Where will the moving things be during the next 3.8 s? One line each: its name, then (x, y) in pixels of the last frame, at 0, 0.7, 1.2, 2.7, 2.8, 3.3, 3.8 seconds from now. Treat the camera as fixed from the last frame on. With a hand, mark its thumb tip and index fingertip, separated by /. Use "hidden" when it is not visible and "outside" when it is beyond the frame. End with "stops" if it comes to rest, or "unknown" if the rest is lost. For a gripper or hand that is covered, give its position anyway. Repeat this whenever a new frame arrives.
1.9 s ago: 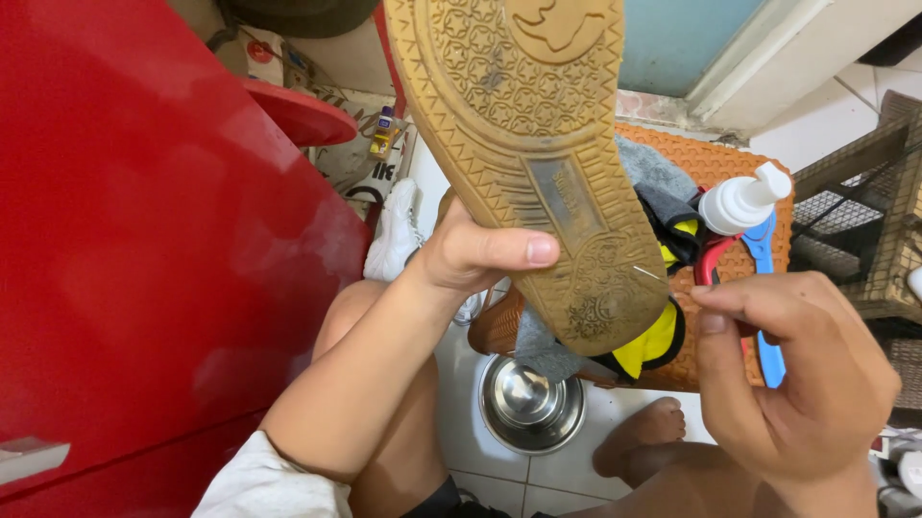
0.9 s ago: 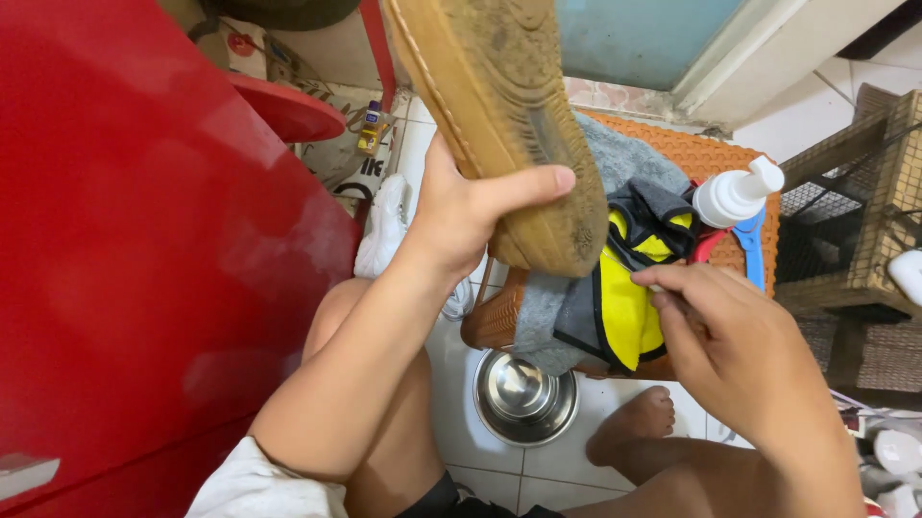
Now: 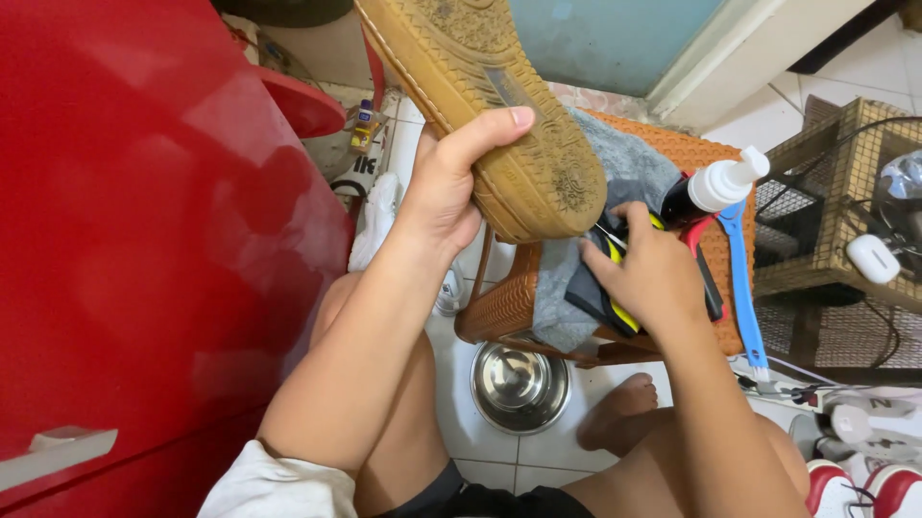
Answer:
sneaker with tan rubber sole: (483, 101) (435, 116) (405, 137) (555, 149) (560, 149) (559, 151) (565, 155)
thin metal pick: hidden hidden (568, 178) (660, 305) stops
bunch of gray and yellow-black cloths: (605, 237) (625, 213) (448, 213) stops
left hand: (539, 110)/(506, 80) (400, 110)/(439, 64) (362, 156)/(396, 86) (539, 192)/(573, 138) (545, 191)/(578, 138) (545, 187)/(577, 132) (558, 196)/(588, 142)
right hand: (583, 249)/(616, 221) (667, 202)/(673, 191) (535, 183)/(551, 125) (704, 318)/(672, 296) (709, 322)/(676, 302) (704, 314)/(670, 298) (705, 312)/(670, 299)

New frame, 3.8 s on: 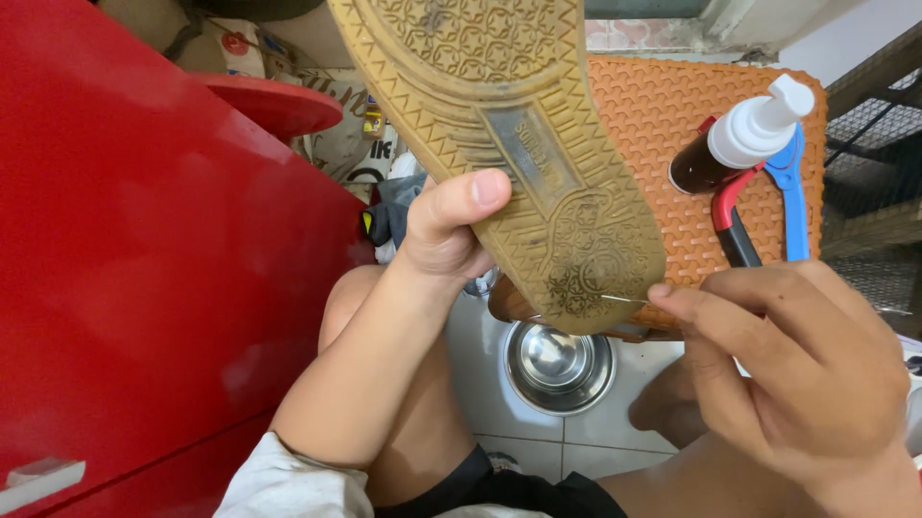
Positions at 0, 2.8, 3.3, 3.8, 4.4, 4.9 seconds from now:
sneaker with tan rubber sole: (507, 127) (492, 241) (416, 181) (392, 153) (398, 145) (401, 142)
thin metal pick: (648, 302) (709, 249) (602, 333) (569, 320) (566, 323) (565, 314)
left hand: (501, 180)/(539, 105) (438, 222)/(473, 188) (451, 266)/(490, 145) (451, 269)/(484, 135) (452, 253)/(485, 131) (457, 243)/(475, 126)
right hand: (706, 307)/(657, 292) (748, 284)/(725, 255) (634, 335)/(619, 321) (603, 335)/(581, 310) (607, 336)/(577, 315) (606, 331)/(576, 305)

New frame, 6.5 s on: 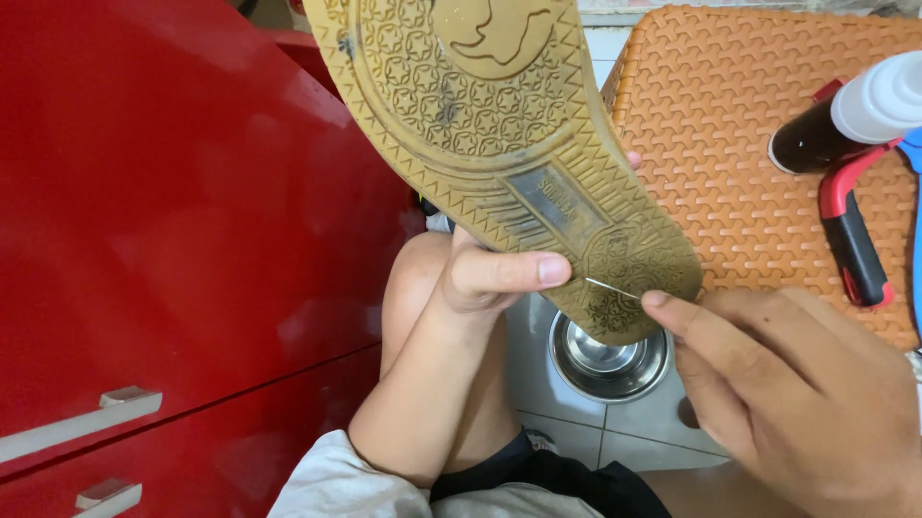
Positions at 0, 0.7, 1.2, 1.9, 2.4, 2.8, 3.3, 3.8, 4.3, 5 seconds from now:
sneaker with tan rubber sole: (507, 144) (516, 143) (522, 147) (548, 129) (686, 205) (675, 197) (727, 83) (688, 153) (759, 176) (768, 180)
thin metal pick: (641, 299) (653, 293) (638, 300) (678, 290) (792, 360) (821, 397) outside outside (896, 147) outside
left hand: (561, 265)/(575, 163) (562, 259)/(574, 164) (570, 264)/(582, 167) (570, 248)/(603, 156) (637, 254)/(691, 209) (626, 238)/(693, 208) (710, 57)/outside (601, 137)/(721, 111) (683, 201)/(755, 132) (694, 230)/(756, 118)
right hand: (682, 328)/(653, 299) (691, 327)/(663, 289) (685, 328)/(654, 293) (734, 299)/(694, 288) (835, 363)/(799, 362) (840, 390)/(811, 382) outside outside outside outside

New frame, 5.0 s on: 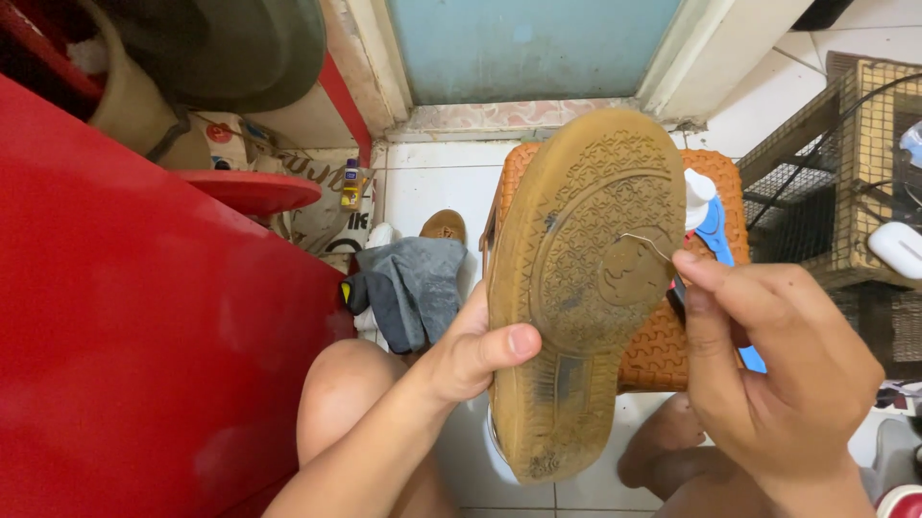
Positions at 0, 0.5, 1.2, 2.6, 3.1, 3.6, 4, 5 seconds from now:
sneaker with tan rubber sole: (579, 295) (578, 293) (574, 292) (554, 329) (550, 327) (576, 282) (575, 269) (608, 311)
thin metal pick: (673, 265) (670, 261) (656, 265) hidden hidden (654, 242) (655, 239) (663, 281)
left hand: (533, 336)/(570, 250) (533, 338)/(568, 257) (536, 333)/(574, 258) (486, 310)/(509, 272) (480, 304)/(497, 259) (537, 312)/(569, 251) (536, 315)/(566, 255) (576, 367)/(612, 300)

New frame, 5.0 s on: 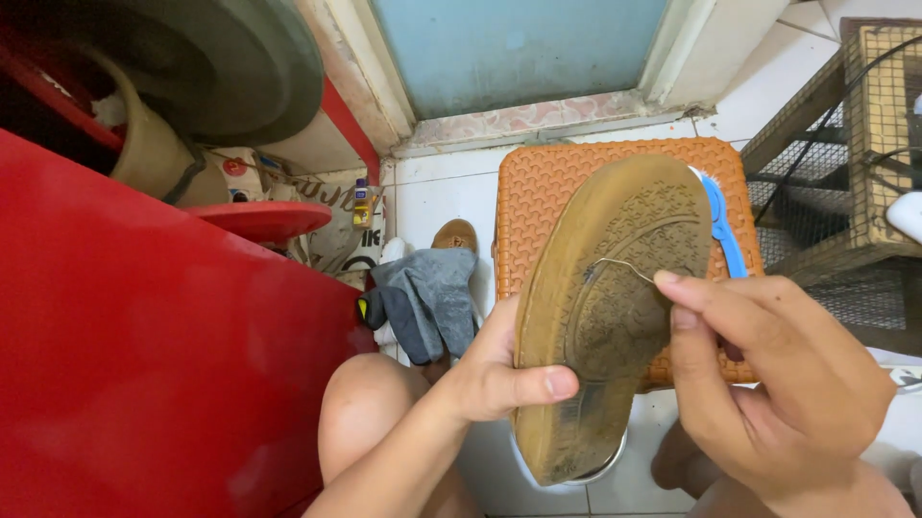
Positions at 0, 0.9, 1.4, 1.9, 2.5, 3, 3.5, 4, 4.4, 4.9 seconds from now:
right hand: (687, 291)/(670, 282) (686, 302)/(668, 286) (699, 297)/(674, 291) (682, 300)/(661, 289) (704, 297)/(681, 280) (703, 302)/(682, 292) (707, 299)/(682, 295) (697, 302)/(674, 292) (701, 293)/(668, 291) (700, 295)/(671, 291)

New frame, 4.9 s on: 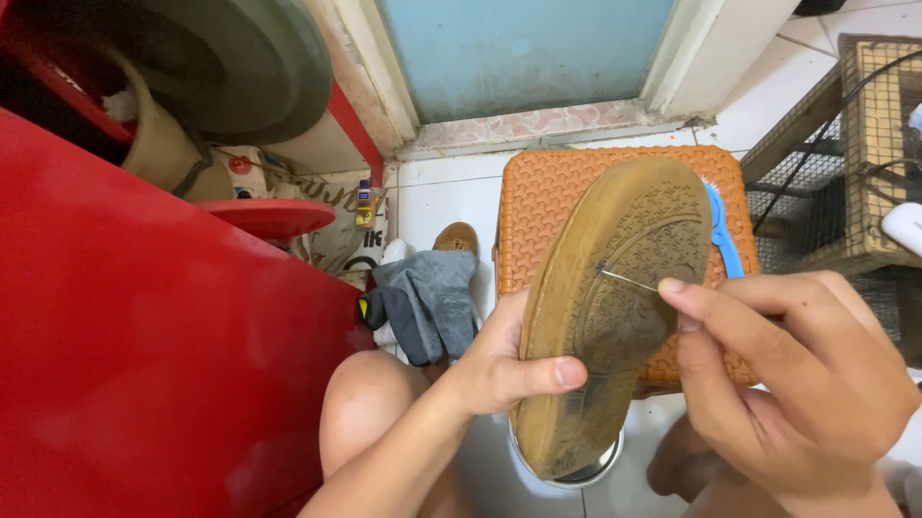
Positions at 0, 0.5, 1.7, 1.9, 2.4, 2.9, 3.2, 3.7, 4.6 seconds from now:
sneaker with tan rubber sole: (608, 314) (610, 315) (612, 318) (612, 318) (609, 316) (607, 314) (606, 315) (606, 315) (476, 264)
thin metal pick: (658, 291) (663, 291) (666, 293) (664, 290) (692, 303) (703, 297) (686, 293) (683, 294) (589, 273)
left hand: (579, 367)/(608, 305) (582, 370)/(610, 302) (581, 373)/(610, 300) (583, 373)/(611, 306) (590, 383)/(593, 330) (582, 378)/(590, 325) (583, 378)/(592, 323) (583, 376)/(592, 325) (410, 208)/(477, 196)
right hand: (704, 295)/(676, 289) (711, 296)/(683, 288) (717, 298)/(685, 289) (717, 301)/(682, 287) (747, 323)/(713, 297) (749, 313)/(721, 289) (729, 298)/(705, 287) (730, 299)/(703, 288) (615, 301)/(589, 280)

